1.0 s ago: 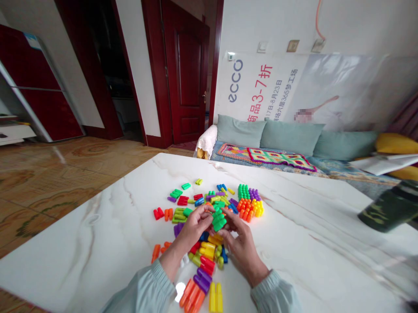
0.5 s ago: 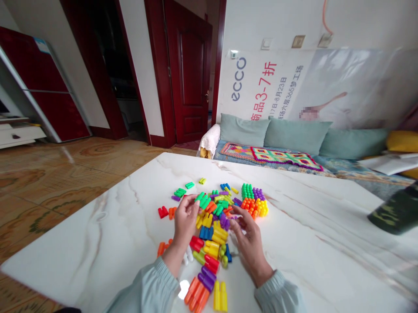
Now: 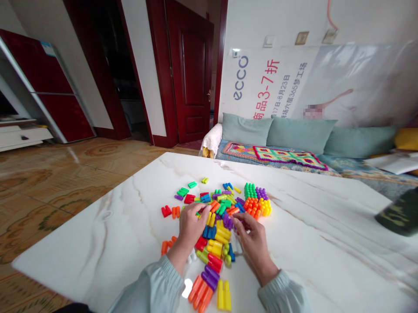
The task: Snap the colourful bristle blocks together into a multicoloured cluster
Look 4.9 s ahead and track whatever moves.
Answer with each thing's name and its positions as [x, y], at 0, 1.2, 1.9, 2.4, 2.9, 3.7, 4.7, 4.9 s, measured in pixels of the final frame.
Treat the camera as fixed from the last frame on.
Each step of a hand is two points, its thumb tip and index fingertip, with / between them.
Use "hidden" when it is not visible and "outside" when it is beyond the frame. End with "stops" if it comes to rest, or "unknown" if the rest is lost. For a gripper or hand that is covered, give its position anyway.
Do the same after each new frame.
red bristle block: [214, 263] [214, 263] [214, 263] [214, 263] [214, 263] [215, 264] [218, 230] [217, 228]
red bristle block: [201, 243] [201, 243] [203, 236] [200, 234] [201, 232] [189, 223] stops
left hand: [208, 206]/[209, 210] [211, 213]/[215, 217] [202, 239]/[218, 231] [197, 241]/[205, 232] [205, 246]/[206, 229] [192, 219]/[198, 217] [217, 235]/[219, 223] [214, 232]/[216, 220]
right hand: [234, 219]/[231, 220] [234, 222]/[232, 224] [232, 225]/[230, 226] [231, 226]/[229, 226] [230, 225]/[228, 224] [223, 267]/[206, 261] [228, 224]/[224, 226] [225, 228]/[223, 229]

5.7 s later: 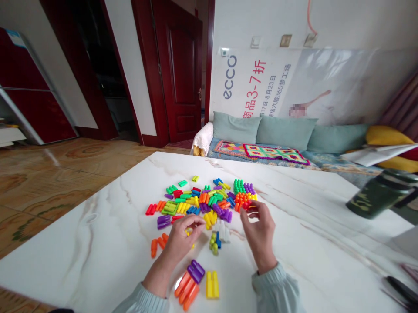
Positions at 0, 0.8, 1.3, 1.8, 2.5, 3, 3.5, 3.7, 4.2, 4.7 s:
red bristle block: [151, 210] [151, 210] [151, 210] [174, 210] [212, 211] [219, 216] [266, 205] [257, 211] [256, 210] [253, 209]
left hand: [203, 224]/[205, 226] [202, 225]/[205, 227] [186, 216]/[191, 214] [147, 209]/[152, 196] [215, 211]/[212, 209] [219, 220]/[216, 216] [213, 217]/[211, 216] [211, 216]/[210, 216] [214, 218]/[212, 218] [216, 219]/[215, 219]
right hand: [245, 210]/[248, 205] [253, 211]/[256, 210] [256, 210]/[261, 207] [246, 208]/[249, 205] [220, 221]/[219, 217] [223, 220]/[222, 219] [266, 206]/[267, 204] [262, 214]/[261, 210] [258, 216]/[255, 211] [255, 210]/[258, 211]

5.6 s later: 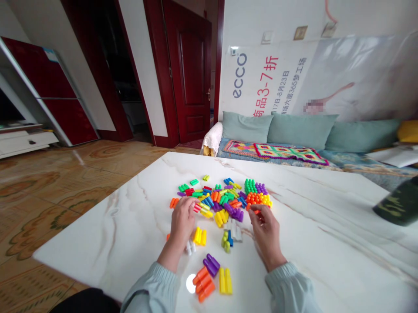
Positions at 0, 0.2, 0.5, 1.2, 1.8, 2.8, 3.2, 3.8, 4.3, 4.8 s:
red bristle block: [197, 208] [215, 218] [220, 220] [208, 216] [199, 207] [223, 250] [220, 251] [217, 239] [217, 233] [216, 234]
lime green bristle block: [226, 243] [229, 247] [240, 269] stops
lime green bristle block: hidden [223, 221] [228, 221] [237, 213] [230, 205] [218, 215] [213, 219] [213, 219] [213, 219] hidden
yellow bristle block: [221, 218] [221, 231] [224, 230] [225, 217] stops
left hand: [192, 204]/[200, 202] [213, 208]/[217, 208] [220, 212]/[222, 209] [222, 219]/[221, 212] [200, 200]/[199, 190] [202, 204]/[214, 197] [191, 197]/[202, 198] [198, 200]/[208, 202] [206, 204]/[212, 204] [218, 215]/[220, 212]
right hand: [251, 210]/[250, 210] [234, 220]/[233, 216] [224, 229]/[225, 227] [233, 216]/[234, 214] [232, 216]/[232, 203] [220, 237]/[221, 233] [222, 253]/[212, 244] [214, 248]/[214, 233] [217, 237]/[217, 233] [216, 237]/[218, 237]

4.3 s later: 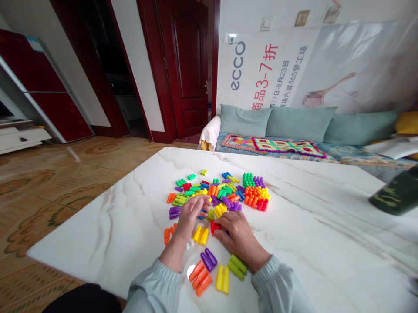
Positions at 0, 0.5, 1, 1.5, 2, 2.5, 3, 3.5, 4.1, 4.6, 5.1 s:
red bristle block: [215, 227] [213, 228] [214, 232] [215, 226] [219, 215] [220, 212] [221, 217] [226, 211] [269, 197] [272, 205] [270, 206]
left hand: [203, 198]/[209, 199] [216, 209]/[217, 206] [216, 209]/[217, 206] [217, 210]/[218, 208] [224, 220]/[222, 212] [217, 212]/[217, 208] [221, 217]/[216, 214] [223, 219]/[222, 211] [219, 215]/[220, 212] stops
right hand: [215, 231]/[215, 227] [214, 230]/[216, 231] [213, 237]/[211, 229] [219, 223]/[214, 223] [226, 217]/[221, 215] [224, 219]/[223, 206] [220, 223]/[218, 217] [225, 215]/[225, 212] [268, 200]/[266, 198] [276, 207]/[273, 203] [274, 209]/[271, 204]

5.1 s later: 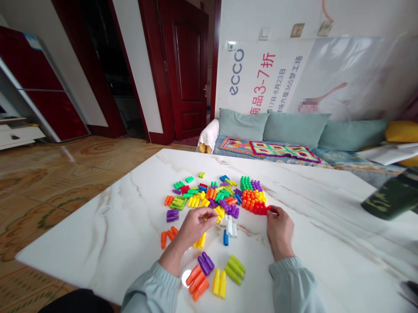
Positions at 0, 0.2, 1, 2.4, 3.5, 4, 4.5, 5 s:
yellow bristle block: [219, 214] [219, 214] [219, 214] [219, 214] [208, 201] [220, 215] [233, 205] hidden
blue bristle block: hidden hidden hidden [194, 207] [208, 229] stops
white bristle block: [231, 227] [231, 227] [231, 227] [226, 224] [217, 231] [213, 228] [225, 222] [224, 223]
white bristle block: hidden hidden hidden hidden [215, 216] [209, 218] [206, 211] [210, 211]
left hand: [216, 219]/[217, 217] [217, 219]/[218, 217] [204, 207]/[205, 206] [198, 208]/[198, 201] [211, 210]/[210, 207] [218, 221]/[218, 218] [205, 205]/[205, 204] [208, 206]/[206, 204]
right hand: [270, 212]/[268, 208] [272, 211]/[271, 206] [246, 208]/[245, 205] [227, 230]/[224, 219] [219, 225]/[215, 226] [226, 217]/[221, 208] [236, 208]/[235, 200] [224, 223]/[221, 220]

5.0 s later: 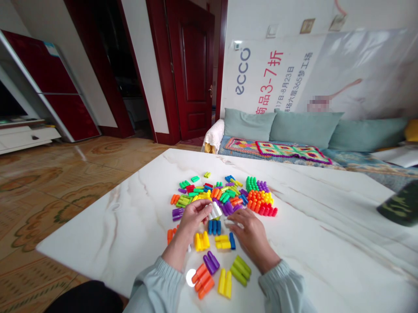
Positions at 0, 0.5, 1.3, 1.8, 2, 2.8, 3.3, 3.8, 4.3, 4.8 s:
white bristle block: [229, 223] [230, 215] [256, 216] [256, 217] [255, 214] stops
white bristle block: [216, 210] [223, 229] [221, 225] [222, 226] [222, 225] [223, 222] [224, 224] [226, 225] [262, 218] [260, 217]
left hand: [214, 206]/[212, 204] [226, 224]/[227, 211] [222, 219]/[225, 213] [222, 220]/[225, 214] [222, 220]/[225, 214] [223, 219]/[220, 213] [223, 219]/[223, 220] [224, 220]/[224, 220] [223, 218]/[223, 218] [219, 217]/[218, 215]
right hand: [230, 223]/[227, 220] [234, 213]/[232, 212] [256, 213]/[259, 214] [255, 216]/[262, 217] [258, 216]/[262, 217] [229, 221]/[230, 221] [227, 223]/[223, 217] [229, 227]/[233, 222] [264, 219]/[262, 218] [262, 218]/[263, 217]

